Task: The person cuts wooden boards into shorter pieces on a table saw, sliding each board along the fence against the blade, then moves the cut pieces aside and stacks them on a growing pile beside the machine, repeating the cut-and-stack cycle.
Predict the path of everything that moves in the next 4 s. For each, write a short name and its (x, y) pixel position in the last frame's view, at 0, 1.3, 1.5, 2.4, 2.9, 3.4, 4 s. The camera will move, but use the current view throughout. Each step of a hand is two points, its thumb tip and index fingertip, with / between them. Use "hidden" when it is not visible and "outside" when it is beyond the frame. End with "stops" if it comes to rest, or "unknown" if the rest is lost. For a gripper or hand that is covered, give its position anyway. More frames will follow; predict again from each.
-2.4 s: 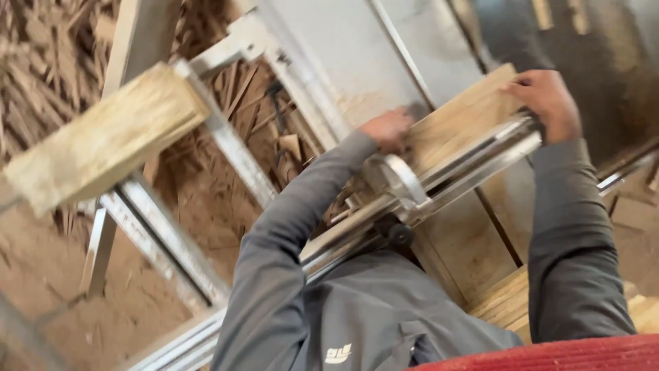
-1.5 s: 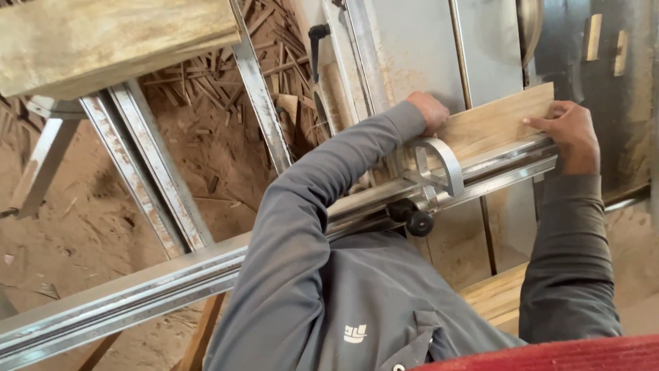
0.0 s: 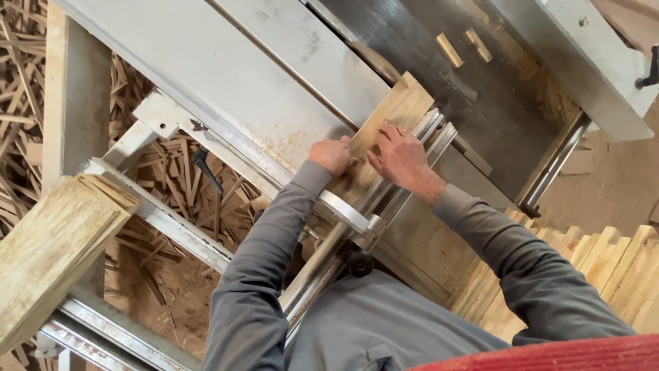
pale wooden board: (386, 129) (374, 137) (378, 137) (377, 141) (378, 124) (259, 60) outside
sliding saw table with metal fence: (386, 201) (378, 208) (375, 209) (379, 205) stops
left hand: (357, 160)/(341, 147) (348, 159)/(337, 150) (347, 156)/(338, 150) (361, 169)/(352, 137) (355, 165)/(351, 135) (184, 107)/(143, 75) outside
right hand: (370, 154)/(376, 135) (362, 165)/(369, 143) (362, 164)/(369, 143) (386, 109)/(390, 106) (393, 86)/(396, 68) outside (88, 181)/(93, 131)

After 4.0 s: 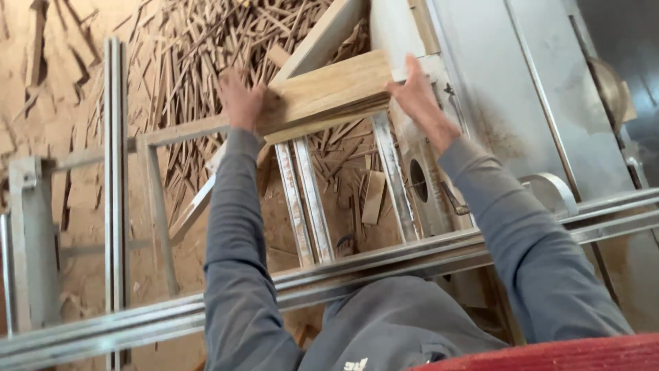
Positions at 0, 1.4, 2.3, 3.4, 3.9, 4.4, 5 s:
pale wooden board: (324, 91) (354, 91) stops
pale wooden board: hidden outside outside (595, 185) (583, 193) (580, 192) (568, 194)
sliding saw table with metal fence: (577, 222) (579, 243) (580, 227) stops
left hand: (267, 82)/(254, 71) (430, 276)/(408, 266) outside (555, 192)/(585, 166) (544, 194)/(563, 169) (536, 192)/(551, 172) (499, 197)/(518, 179)
right hand: (380, 84)/(401, 58) outside (608, 297)/(621, 299) outside (647, 161)/(652, 165) unknown

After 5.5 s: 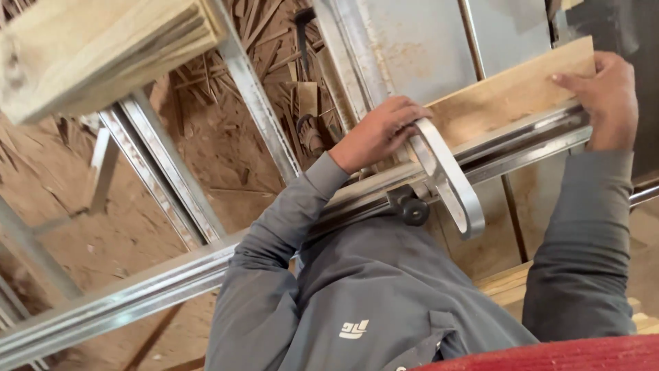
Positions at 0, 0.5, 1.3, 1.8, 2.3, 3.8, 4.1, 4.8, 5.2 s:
curved metal flip stop: (445, 175) (437, 163) (466, 166) stops
small wooden offcut: hidden hidden hidden hidden hidden (605, 61) (605, 61) (600, 57) outside
left hand: (417, 132)/(432, 112) (402, 128)/(418, 108) (461, 103)/(461, 89) (458, 105)/(458, 94) (457, 104)/(454, 94) (464, 96)/(459, 87) (462, 96)/(459, 87) (462, 97)/(458, 88) (462, 99)/(462, 93)
right hand: (555, 81)/(567, 66) (554, 77)/(569, 62) (469, 121)/(480, 111) (469, 122)/(479, 113) (472, 120)/(483, 112) (483, 119)/(483, 117) (479, 121)/(479, 119) (577, 70)/(587, 63) (593, 62)/(600, 63)

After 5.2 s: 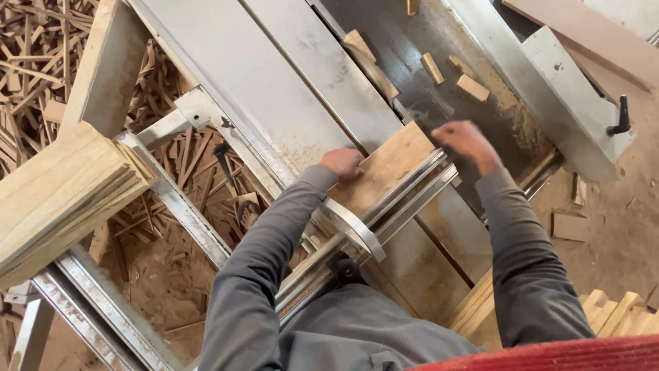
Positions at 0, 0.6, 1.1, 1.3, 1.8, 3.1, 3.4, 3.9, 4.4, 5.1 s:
pale wooden board: (383, 170) (415, 142) (418, 139) (401, 153) (385, 168) stops
left hand: (361, 175)/(360, 171) (385, 155)/(384, 139) (382, 138)/(390, 141) (369, 175)/(372, 158) (348, 194)/(352, 168) (360, 182)/(356, 173) (359, 182)/(357, 173) (356, 183)/(356, 171) (356, 181)/(352, 172) (356, 178)/(355, 167)
right hand: (431, 129)/(438, 128) (473, 113)/(479, 103) (385, 184)/(394, 164) (412, 162)/(423, 146) (430, 137)/(435, 134) (372, 184)/(375, 169) (372, 180)/(374, 169) (371, 180)/(374, 171) (373, 182)/(375, 176) (375, 186)/(375, 181)

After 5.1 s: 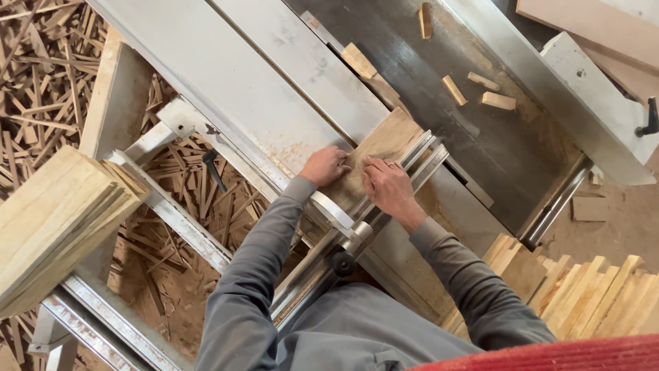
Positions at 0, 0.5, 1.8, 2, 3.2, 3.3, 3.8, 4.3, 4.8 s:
pale wooden board: (373, 157) (373, 160) (211, 157) (169, 240) hidden hidden hidden (110, 258) (110, 258)
yellowish wooden boards: hidden hidden hidden hidden (513, 326) (513, 326) (495, 328) (561, 292) (384, 127)
left hand: (348, 169)/(346, 158) (347, 169)/(345, 157) (170, 258)/(156, 229) (109, 307)/(105, 302) (414, 348)/(428, 316) (420, 351)/(429, 320) (444, 347)/(441, 319) (449, 278)/(465, 267) (321, 143)/(333, 118)
right hand: (366, 176)/(365, 170) (405, 129)/(413, 114) (248, 98)/(254, 80) (209, 188)/(208, 176) (438, 365)/(464, 357) outside outside (488, 305)/(537, 310) (383, 202)/(388, 186)

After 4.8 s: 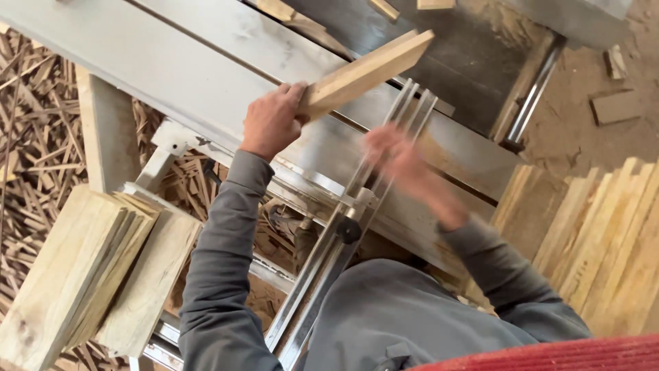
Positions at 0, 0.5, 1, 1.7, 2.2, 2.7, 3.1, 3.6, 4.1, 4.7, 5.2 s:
yellowish wooden boards: (355, 79) (351, 121) (351, 124) (351, 124) (352, 124) (354, 126) (344, 125) (341, 117) (354, 113) (361, 120) (357, 120)
curved metal flip stop: (321, 185) (347, 192) (327, 184) (340, 187) stops
left hand: (303, 116)/(306, 88) (330, 151)/(325, 130) (315, 140)/(320, 126) (320, 201)/(313, 163) (321, 200)/(314, 162) (302, 188)/(316, 160) (337, 142)/(331, 137) (341, 148)/(333, 146) stops
right hand: (377, 154)/(378, 138) (387, 236)/(364, 196) (356, 197)/(338, 171) (384, 79)/(387, 63) (389, 81)/(391, 63) (386, 80)/(389, 58) (359, 134)/(356, 119) (346, 141)/(343, 131) (349, 140)/(349, 129) (354, 142)/(354, 135) (355, 144)/(353, 137)

